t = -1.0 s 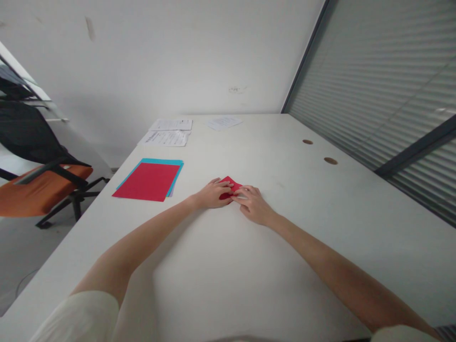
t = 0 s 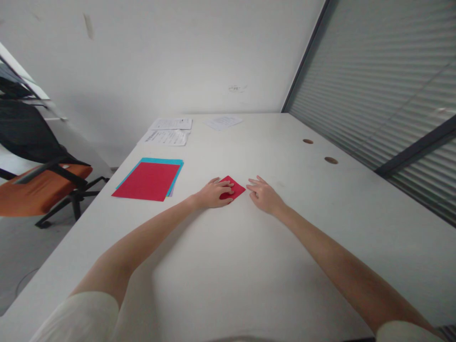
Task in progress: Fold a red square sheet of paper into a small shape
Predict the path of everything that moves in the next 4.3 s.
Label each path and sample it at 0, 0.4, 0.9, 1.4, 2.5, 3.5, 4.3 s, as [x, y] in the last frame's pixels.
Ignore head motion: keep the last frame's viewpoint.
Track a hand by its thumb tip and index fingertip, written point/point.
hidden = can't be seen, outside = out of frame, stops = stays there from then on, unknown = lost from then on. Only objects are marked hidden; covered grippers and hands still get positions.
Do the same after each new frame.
folded red paper: [231, 189] [230, 188] [231, 188] [231, 189] [221, 185] [224, 191] [224, 190]
left hand: [231, 200]/[233, 194] [230, 202]/[232, 195] [230, 202]/[233, 194] [231, 202]/[234, 193] [229, 161]/[224, 164] [232, 159]/[230, 163] [231, 157]/[229, 161]
right hand: [251, 192]/[241, 187] [240, 202]/[227, 200] [249, 190]/[240, 190] [252, 186]/[246, 186] [236, 172]/[235, 165] [238, 167]/[238, 171] [239, 167]/[239, 170]

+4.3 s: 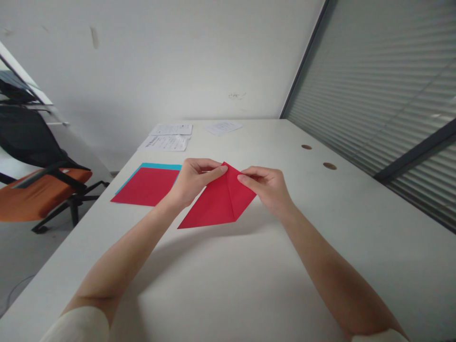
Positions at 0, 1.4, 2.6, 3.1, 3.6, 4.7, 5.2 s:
folded red paper: [222, 199] [222, 200] [225, 208] [219, 199] [212, 183] [215, 181] [214, 178]
left hand: [229, 167]/[227, 170] [228, 167]/[226, 172] [238, 178]/[234, 183] [226, 166]/[225, 170] [208, 151]/[206, 154] [210, 153]/[209, 155] [205, 149]/[205, 153]
right hand: [237, 176]/[237, 179] [236, 177]/[237, 180] [234, 181]/[236, 185] [236, 177]/[234, 182] [224, 188]/[228, 198] [233, 177]/[239, 192] [229, 184]/[233, 192]

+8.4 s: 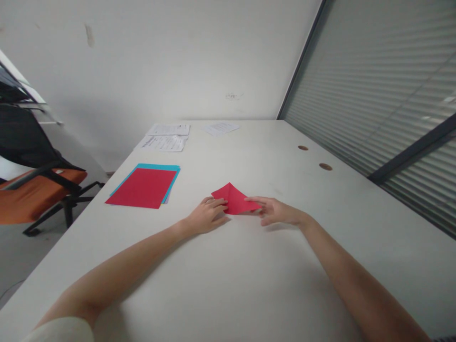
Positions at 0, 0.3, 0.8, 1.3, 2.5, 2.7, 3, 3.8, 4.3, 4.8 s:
folded red paper: [234, 200] [231, 207] [228, 201] [223, 196] stops
left hand: [227, 218]/[228, 212] [219, 209]/[227, 205] [221, 210]/[228, 203] [221, 213]/[224, 210] [216, 215]/[223, 215] [216, 213]/[223, 215] [216, 214]/[224, 216] [216, 215]/[227, 214] [215, 214]/[225, 215] [206, 209]/[223, 202]
right hand: [256, 221]/[243, 203] [247, 215]/[243, 215] [237, 196]/[237, 201] [229, 190]/[227, 189] stops

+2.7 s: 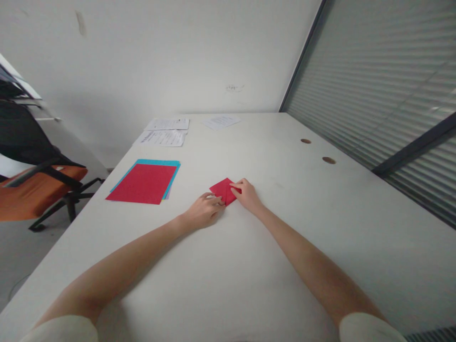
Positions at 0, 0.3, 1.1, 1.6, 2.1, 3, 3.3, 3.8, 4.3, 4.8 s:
left hand: [217, 208]/[225, 210] [217, 210]/[225, 211] [217, 210]/[228, 209] [216, 209]/[227, 210] [207, 204]/[224, 197] [216, 213]/[230, 209] [220, 215]/[229, 198] [221, 216]/[229, 203] [218, 211]/[228, 197] [218, 213]/[231, 206]

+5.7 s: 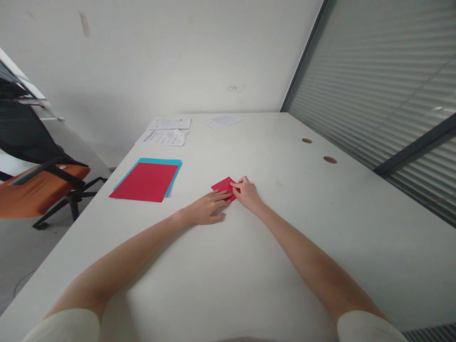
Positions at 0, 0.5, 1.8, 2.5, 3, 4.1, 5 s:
folded red paper: [227, 188] [228, 188] [229, 188] [229, 189] [229, 189] [228, 170] [225, 143]
left hand: [224, 216]/[230, 206] [224, 217]/[230, 206] [224, 217]/[231, 206] [223, 217]/[231, 206] [224, 217]/[231, 206] [214, 182]/[209, 170] [201, 144]/[206, 150]
right hand: [234, 187]/[229, 185] [234, 198]/[230, 196] [234, 206]/[231, 196] [241, 196]/[241, 194] [248, 186]/[246, 188] [233, 169]/[234, 170] [238, 147]/[244, 140]

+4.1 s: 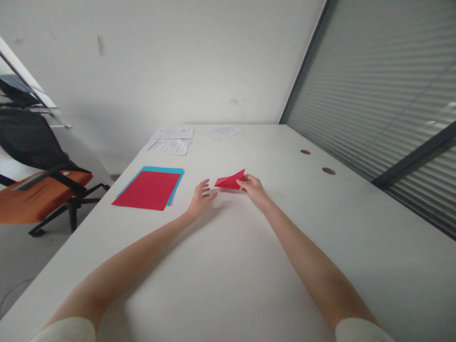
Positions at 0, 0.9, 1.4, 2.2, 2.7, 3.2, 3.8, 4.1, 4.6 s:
folded red paper: [231, 181] [229, 157] [216, 170] [213, 187] [214, 187] [213, 190] [214, 194] [213, 187] [220, 181]
left hand: [217, 192]/[212, 180] [207, 157]/[212, 162] [206, 161]/[220, 164] [203, 166]/[216, 168] [206, 168]/[218, 169] [214, 173]/[224, 172] [217, 176]/[228, 174] [211, 173]/[219, 170] [210, 170]/[218, 164]
right hand: [235, 180]/[236, 181] [242, 160]/[246, 154] [233, 177]/[230, 179] [222, 195]/[218, 193] [226, 187]/[223, 191] [223, 197]/[221, 196] [222, 205]/[221, 202] [227, 188]/[225, 191] [237, 178]/[235, 182]

